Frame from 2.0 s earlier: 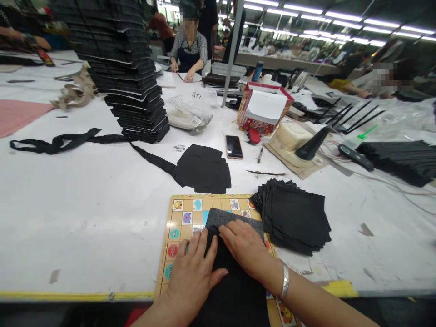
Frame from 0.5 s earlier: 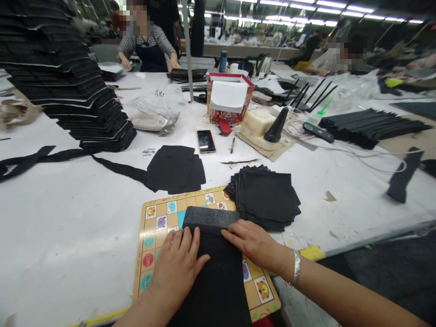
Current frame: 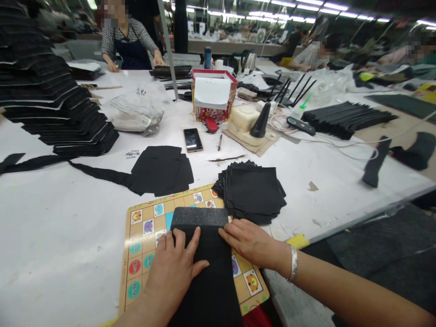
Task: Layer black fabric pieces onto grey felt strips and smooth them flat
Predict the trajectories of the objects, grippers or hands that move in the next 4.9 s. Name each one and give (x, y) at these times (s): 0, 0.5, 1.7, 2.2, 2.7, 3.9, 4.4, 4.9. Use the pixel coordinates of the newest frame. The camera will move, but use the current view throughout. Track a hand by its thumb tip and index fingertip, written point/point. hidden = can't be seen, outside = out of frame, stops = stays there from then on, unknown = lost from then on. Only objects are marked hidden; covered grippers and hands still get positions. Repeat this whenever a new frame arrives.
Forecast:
bunch of folded black fabric pieces: (211, 277) (206, 277) (196, 297) (196, 287) (198, 281) (201, 271) (201, 265) (204, 261)
left hand: (200, 259)/(198, 228) (195, 257)/(186, 229) (169, 276)/(173, 272) (171, 273)/(174, 258) (175, 274)/(175, 249) (173, 270)/(169, 233) (172, 267)/(166, 231) (175, 270)/(174, 245)
right hand: (232, 240)/(222, 233) (214, 244)/(206, 232) (199, 274)/(198, 270) (204, 265)/(202, 256) (205, 260)/(203, 255) (211, 255)/(202, 243) (214, 265)/(200, 250) (210, 240)/(205, 232)

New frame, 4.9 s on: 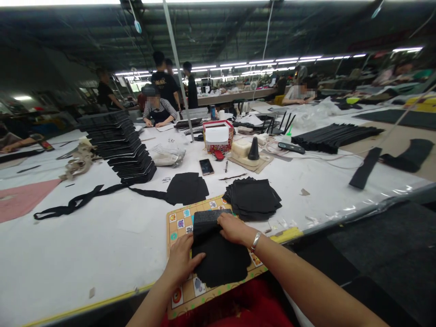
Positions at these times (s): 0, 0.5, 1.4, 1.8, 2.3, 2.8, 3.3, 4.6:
bunch of folded black fabric pieces: (221, 257) (217, 255) (248, 199) (253, 198) stops
black fabric stack with grey edge: (208, 217) (208, 217) (214, 245) (199, 261) (197, 259) stops
left hand: (201, 251)/(199, 236) (199, 229)/(200, 216) (200, 254)/(203, 242) (194, 278)/(196, 263) (187, 261)/(191, 258) (187, 254)/(186, 241) (186, 264)/(187, 255) (188, 261)/(183, 247)
right hand: (223, 230)/(219, 226) (221, 231)/(217, 226) (255, 186)/(248, 179) (211, 264)/(204, 261) (199, 246)/(198, 246) (209, 250)/(209, 243) (190, 246)/(196, 245) (195, 253)/(189, 249)

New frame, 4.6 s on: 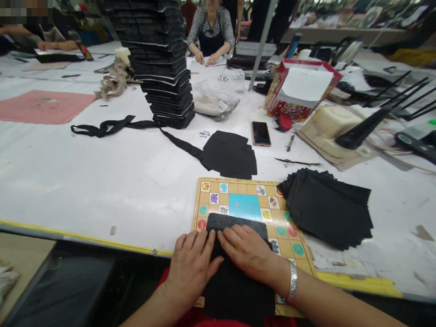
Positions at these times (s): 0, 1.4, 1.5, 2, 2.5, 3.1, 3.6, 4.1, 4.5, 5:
left hand: (216, 252)/(213, 232) (235, 273)/(237, 237) (234, 273)/(233, 237) (218, 251)/(220, 237) (219, 251)/(220, 236) (219, 251)/(219, 237) (219, 247)/(214, 226) (221, 247)/(221, 237) (233, 261)/(230, 232) (233, 265)/(230, 233)
right hand: (226, 245)/(219, 236) (278, 258)/(263, 243) (258, 259)/(246, 242) (235, 233)/(232, 235) (241, 239)/(242, 233) (226, 234)/(221, 229) (228, 239)/(220, 230) (249, 242)/(238, 233) (262, 248)/(250, 240) (273, 253)/(260, 240)

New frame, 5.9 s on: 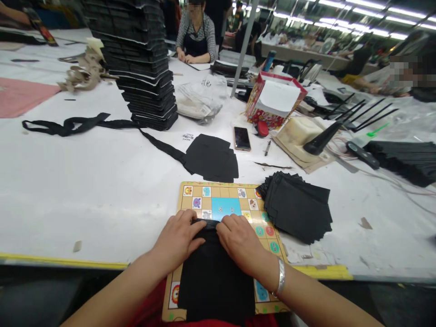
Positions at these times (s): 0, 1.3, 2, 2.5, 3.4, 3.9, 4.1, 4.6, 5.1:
black fabric stack with grey edge: (215, 271) (220, 270) (223, 275) stops
left hand: (200, 237)/(206, 225) (198, 248)/(201, 235) (203, 247)/(200, 231) (214, 255)/(214, 231) (210, 255)/(207, 233) (207, 253)/(204, 231) (209, 254)/(203, 231) (210, 250)/(200, 223) (208, 244)/(204, 234)
right hand: (220, 232)/(221, 237) (212, 236)/(204, 230) (213, 239)/(206, 232) (246, 242)/(235, 234) (248, 244)/(237, 236) (208, 227)/(211, 224) (210, 227)/(205, 223) (210, 233)/(204, 228) (221, 234)/(214, 228)

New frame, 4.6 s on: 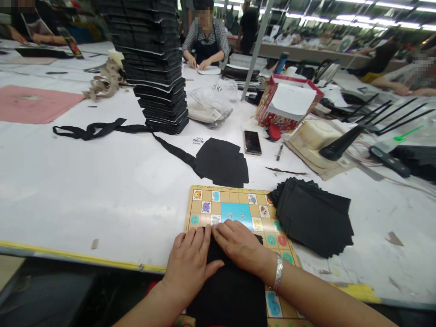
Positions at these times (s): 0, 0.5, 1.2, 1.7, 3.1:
black fabric stack with grey edge: (231, 281) (232, 283) (234, 288) (236, 290) (225, 284)
left hand: (219, 257)/(209, 229) (217, 250)/(213, 240) (227, 265)/(225, 233) (230, 265)/(234, 234) (218, 249)/(213, 243)
right hand: (219, 240)/(213, 233) (231, 241)/(223, 234) (258, 250)/(246, 240) (274, 253)/(261, 240) (241, 259)/(240, 250)

